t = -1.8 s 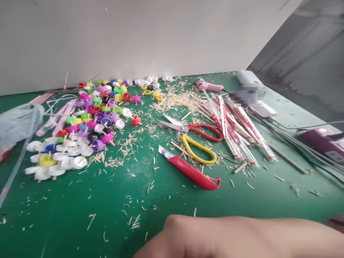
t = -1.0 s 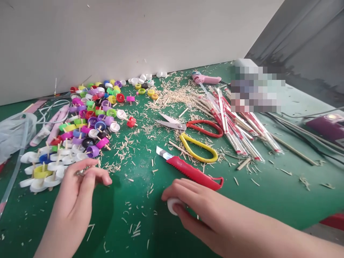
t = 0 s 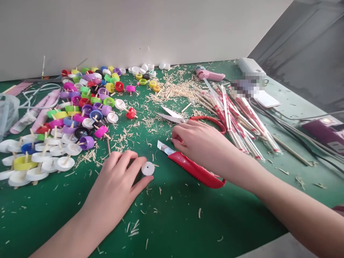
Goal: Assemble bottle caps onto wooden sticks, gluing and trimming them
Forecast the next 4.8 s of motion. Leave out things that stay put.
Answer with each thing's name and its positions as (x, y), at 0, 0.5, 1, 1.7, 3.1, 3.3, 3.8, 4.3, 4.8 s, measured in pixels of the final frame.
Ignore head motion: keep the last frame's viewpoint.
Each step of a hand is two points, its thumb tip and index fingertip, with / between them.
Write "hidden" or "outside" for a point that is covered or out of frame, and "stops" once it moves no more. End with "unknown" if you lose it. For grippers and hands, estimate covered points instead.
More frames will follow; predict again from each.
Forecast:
white bottle cap: (148, 168) (149, 170) (150, 172) (150, 173) (148, 186) (154, 188) (159, 188) (157, 188) (154, 191)
left hand: (149, 174)/(147, 163) (149, 177)/(152, 162) (149, 179)/(153, 170) (150, 180)/(152, 173) (166, 183)/(153, 189) (173, 189)/(156, 186) (171, 187)/(152, 189) (171, 190)/(151, 189) (169, 194)/(149, 191)
right hand: (175, 139)/(179, 145) (175, 132)/(169, 127) (161, 167)/(159, 168) (163, 164)/(159, 165) (161, 179)/(162, 195) (161, 168)/(163, 184) (154, 178)/(165, 199) (156, 180)/(164, 201) (159, 186)/(166, 206)

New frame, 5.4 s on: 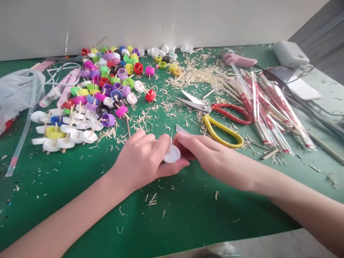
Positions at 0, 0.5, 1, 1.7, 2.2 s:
white bottle cap: (171, 153) (173, 160) (175, 165) (181, 169) hidden
left hand: (191, 163)/(165, 154) (192, 173)/(168, 153) (171, 155)/(174, 160) (174, 147)/(179, 170) (169, 152)/(183, 165)
right hand: (178, 140)/(186, 158) (160, 116)/(156, 125) (165, 108)/(159, 120) (162, 117)/(157, 126) (172, 125)/(160, 128)

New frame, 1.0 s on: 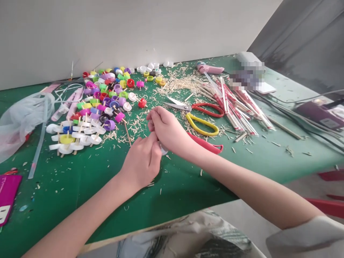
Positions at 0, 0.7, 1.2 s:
left hand: (159, 142)/(164, 148) (161, 136)/(167, 154) (157, 140)/(170, 151)
right hand: (153, 111)/(149, 120) (151, 118)/(148, 125) (160, 123)/(152, 127)

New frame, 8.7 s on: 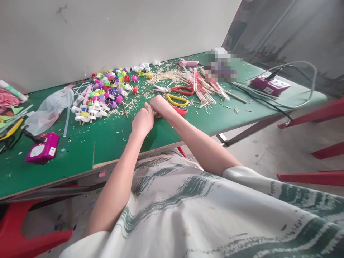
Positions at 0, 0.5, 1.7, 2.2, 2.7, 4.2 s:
white bottle cap: (155, 112) (153, 109) (146, 113) (146, 113) hidden hidden
left hand: (148, 100)/(154, 116) (146, 101)/(152, 108) (136, 100)/(145, 104) unknown

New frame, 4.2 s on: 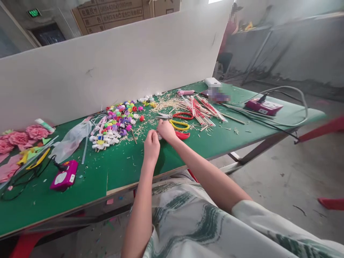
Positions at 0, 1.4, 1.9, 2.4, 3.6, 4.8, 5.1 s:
left hand: (154, 131)/(159, 134) (146, 128)/(154, 134) (150, 128)/(155, 130) (160, 134)/(163, 136) (137, 125)/(144, 129) (133, 141)/(137, 140) (140, 142)/(145, 141)

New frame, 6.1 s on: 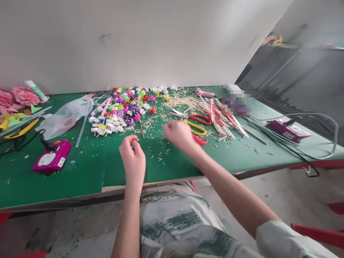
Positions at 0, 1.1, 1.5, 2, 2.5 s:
white bottle cap: hidden hidden (170, 127) (160, 135) hidden
left hand: (134, 140)/(139, 138) (138, 143)/(143, 141) (140, 142)/(144, 140) (157, 130)/(159, 138) (162, 127)/(165, 129)
right hand: (170, 120)/(171, 128) (172, 116)/(172, 124) (164, 125)/(167, 132) (162, 128)/(162, 137) (161, 111)/(156, 127)

